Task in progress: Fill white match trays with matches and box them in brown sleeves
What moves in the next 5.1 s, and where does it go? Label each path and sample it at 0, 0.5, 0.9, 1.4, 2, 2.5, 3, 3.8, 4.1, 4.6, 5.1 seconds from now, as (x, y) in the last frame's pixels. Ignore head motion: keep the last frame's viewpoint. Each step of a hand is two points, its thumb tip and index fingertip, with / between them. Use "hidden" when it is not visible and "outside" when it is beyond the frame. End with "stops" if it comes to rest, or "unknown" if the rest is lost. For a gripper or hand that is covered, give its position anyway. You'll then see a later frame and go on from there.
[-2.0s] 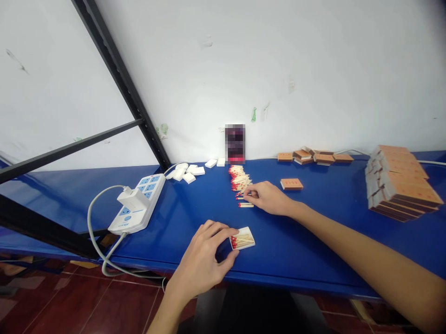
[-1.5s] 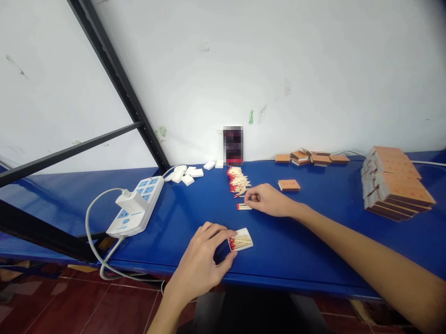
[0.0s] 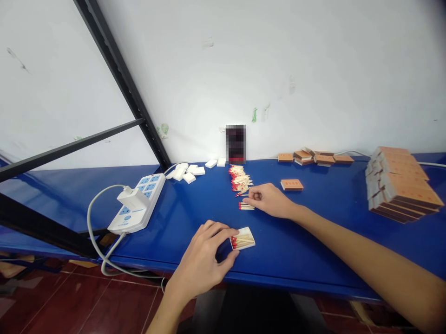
left hand: (234, 250)/(242, 235) (235, 249)/(242, 235) (235, 250)/(242, 235) (235, 250)/(241, 235) (235, 250)/(241, 235) (235, 251)/(240, 236) (234, 250)/(241, 235) (235, 250)/(241, 236) (235, 251)/(241, 235) (235, 250)/(241, 235) (232, 244)/(233, 216)
right hand: (244, 199)/(256, 205) (244, 201)/(255, 205) (247, 194)/(249, 199) (243, 194)/(241, 197) (246, 198)/(249, 201) (246, 192)/(244, 195) (246, 197)/(248, 202) (249, 193)/(245, 195) (246, 209)/(242, 205) (248, 207)/(249, 211) (249, 206)/(247, 207)

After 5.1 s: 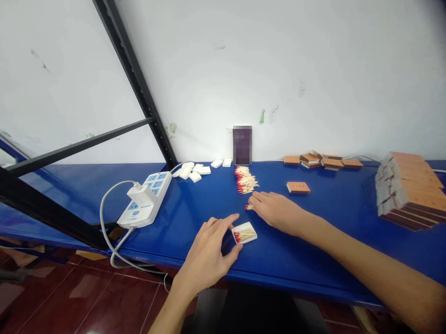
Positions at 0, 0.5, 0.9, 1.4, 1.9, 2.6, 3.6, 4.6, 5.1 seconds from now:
small bunch of red-tipped matches: (249, 207) (243, 223) (240, 229) (243, 229) hidden hidden hidden hidden hidden
few loose matchsticks: hidden hidden hidden hidden (245, 226) (252, 209) (255, 227) (243, 222) hidden
left hand: (238, 243)/(240, 215) (234, 238)/(234, 212) (237, 241)/(238, 222) (238, 241)/(242, 232) (238, 242)/(242, 236) (238, 242)/(242, 227) (233, 235)/(236, 217) (216, 207)/(220, 208) (227, 214)/(224, 215)
right hand: (255, 207)/(253, 208) (248, 219)/(242, 221) (241, 229)/(242, 229) (247, 226)/(250, 229) (248, 230)/(250, 229) (255, 213)/(254, 215) (262, 225)/(265, 227) (244, 229)/(245, 229) (248, 215)/(248, 217)

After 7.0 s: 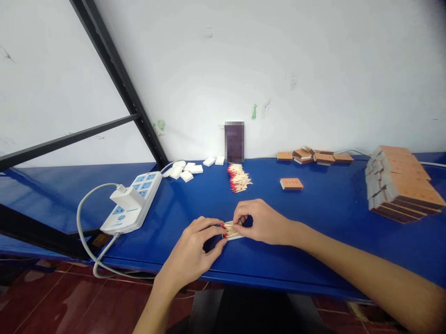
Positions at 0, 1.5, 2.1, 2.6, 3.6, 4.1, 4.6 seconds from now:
white match tray: (233, 230) (242, 240) stops
left hand: (224, 239)/(231, 236) (234, 251)/(240, 237) stops
right hand: (235, 226)/(236, 229) (244, 196)/(240, 197) (249, 194)/(246, 196) (238, 193)/(241, 197) (246, 198)/(246, 203) (257, 189)/(257, 193) (248, 190)/(250, 196)

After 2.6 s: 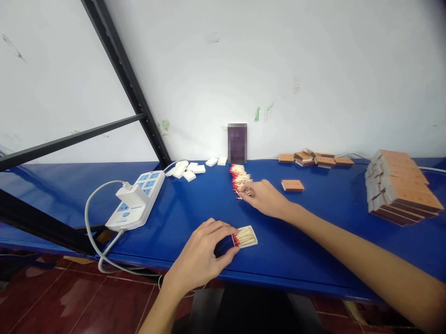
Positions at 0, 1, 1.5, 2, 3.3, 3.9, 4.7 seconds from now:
right hand: (241, 192)/(243, 197) (248, 198)/(248, 202) (259, 190)/(259, 194) (250, 190)/(252, 196) (249, 192)/(250, 195) (250, 194)/(250, 197) (250, 188)/(251, 193)

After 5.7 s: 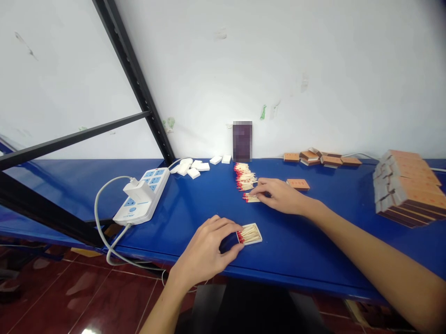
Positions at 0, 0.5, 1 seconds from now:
left hand: (243, 244)/(247, 233) (242, 245)/(248, 233) (240, 245)/(244, 221)
right hand: (257, 194)/(249, 196) (255, 196)/(256, 200) (257, 203)/(262, 210)

